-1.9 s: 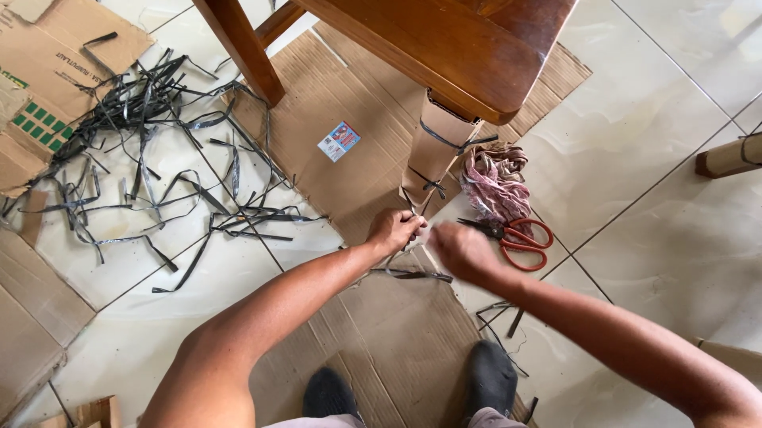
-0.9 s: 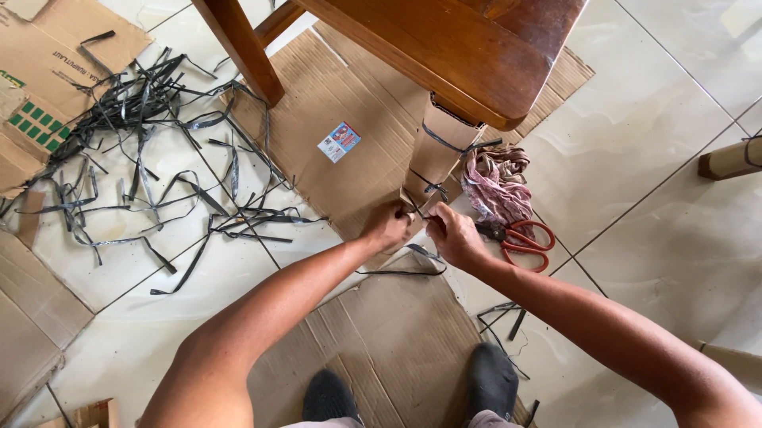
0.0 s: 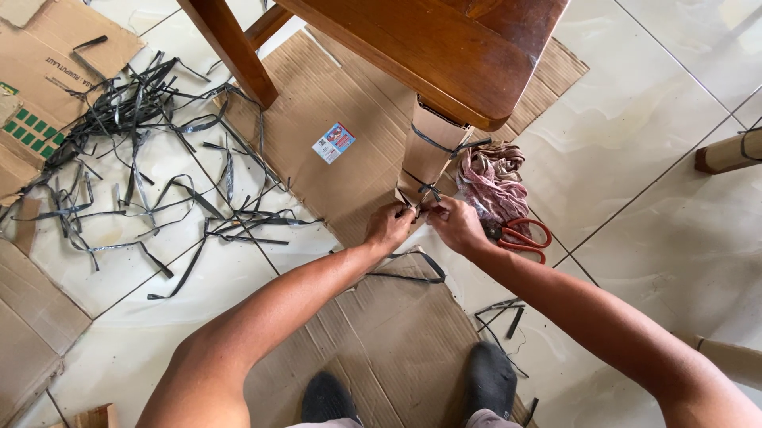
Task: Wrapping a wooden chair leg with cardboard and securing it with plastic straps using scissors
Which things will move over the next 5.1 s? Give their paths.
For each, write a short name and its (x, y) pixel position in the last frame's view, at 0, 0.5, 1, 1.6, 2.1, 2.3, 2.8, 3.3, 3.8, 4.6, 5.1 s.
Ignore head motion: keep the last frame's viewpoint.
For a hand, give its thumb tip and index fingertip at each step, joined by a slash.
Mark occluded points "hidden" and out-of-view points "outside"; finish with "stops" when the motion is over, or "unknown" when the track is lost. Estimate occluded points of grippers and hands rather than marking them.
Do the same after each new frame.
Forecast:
long black plastic strap: (435, 267) (436, 267) (444, 270) (452, 266) (450, 267) (443, 267) (438, 259) (442, 257) (442, 253) (444, 270) (453, 272)
left hand: (413, 211)/(413, 220) (412, 214)/(412, 219) (414, 214)/(416, 218) (422, 212)/(426, 217) (417, 215)/(420, 221) (408, 214)/(412, 217) (391, 212)/(394, 217) (395, 201)/(398, 211) (392, 196)/(393, 208) (413, 213)/(419, 217) (425, 210)/(426, 213)
right hand: (425, 218)/(426, 209) (418, 206)/(421, 202) (415, 207)/(415, 203) (413, 209)/(417, 207) (423, 208)/(422, 210) (426, 214)/(427, 219) (437, 202)/(443, 212) (438, 207)/(434, 201) (440, 211)/(436, 207) (446, 215)/(438, 214) (435, 205)/(438, 199)

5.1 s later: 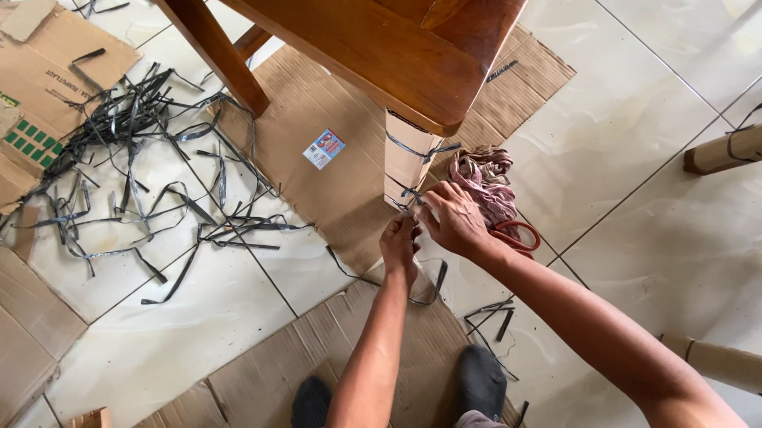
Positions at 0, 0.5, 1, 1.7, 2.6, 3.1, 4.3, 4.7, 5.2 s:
left hand: (414, 215)/(415, 218) (411, 223)/(412, 218) (406, 224)/(408, 221) (380, 211)/(394, 216) (398, 212)/(399, 213) (397, 214)/(400, 217) (392, 206)/(391, 204) (391, 205)/(388, 205) (404, 203)/(409, 207)
right hand: (422, 210)/(425, 204) (415, 219)/(421, 212) (410, 217)/(408, 214) (405, 215)/(409, 213) (404, 212)/(407, 211) (403, 214)/(405, 210) (412, 219)/(414, 212) (424, 223)/(423, 216) (424, 228)/(425, 224)

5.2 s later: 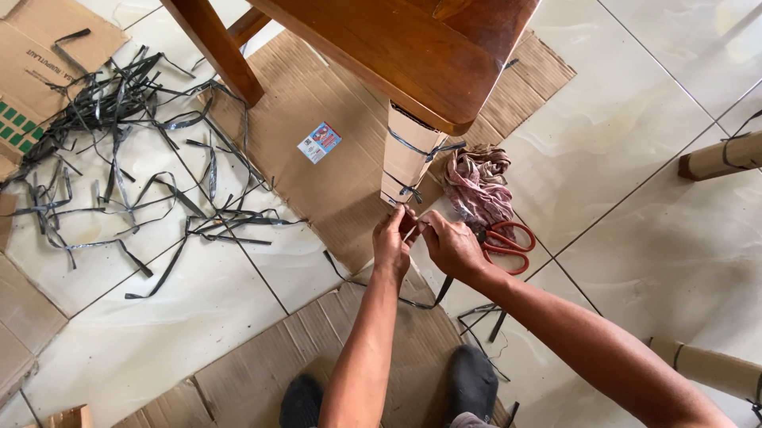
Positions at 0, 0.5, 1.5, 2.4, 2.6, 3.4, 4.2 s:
red-handled scissors: (497, 241) (497, 241) (475, 242) (437, 240) (434, 237) (443, 244) (488, 224)
pink crumpled cloth: (477, 185) (477, 185) (477, 185) (473, 210) (472, 207) (474, 206) (499, 232)
long black plastic strap: (443, 290) (439, 304) (423, 290) (418, 285) (417, 284) (420, 284) (424, 288)
left hand: (401, 202)/(405, 207) (399, 207)/(401, 208) (401, 220)/(401, 224) (399, 222)/(399, 222) (398, 222)/(399, 222) (396, 227)/(398, 232) (405, 230)/(407, 238)
right hand: (420, 229)/(422, 224) (414, 240)/(416, 239) (483, 259)/(490, 232) (439, 245)/(428, 232) (438, 241)/(428, 232) (442, 251)/(436, 236) (490, 242)/(500, 221)

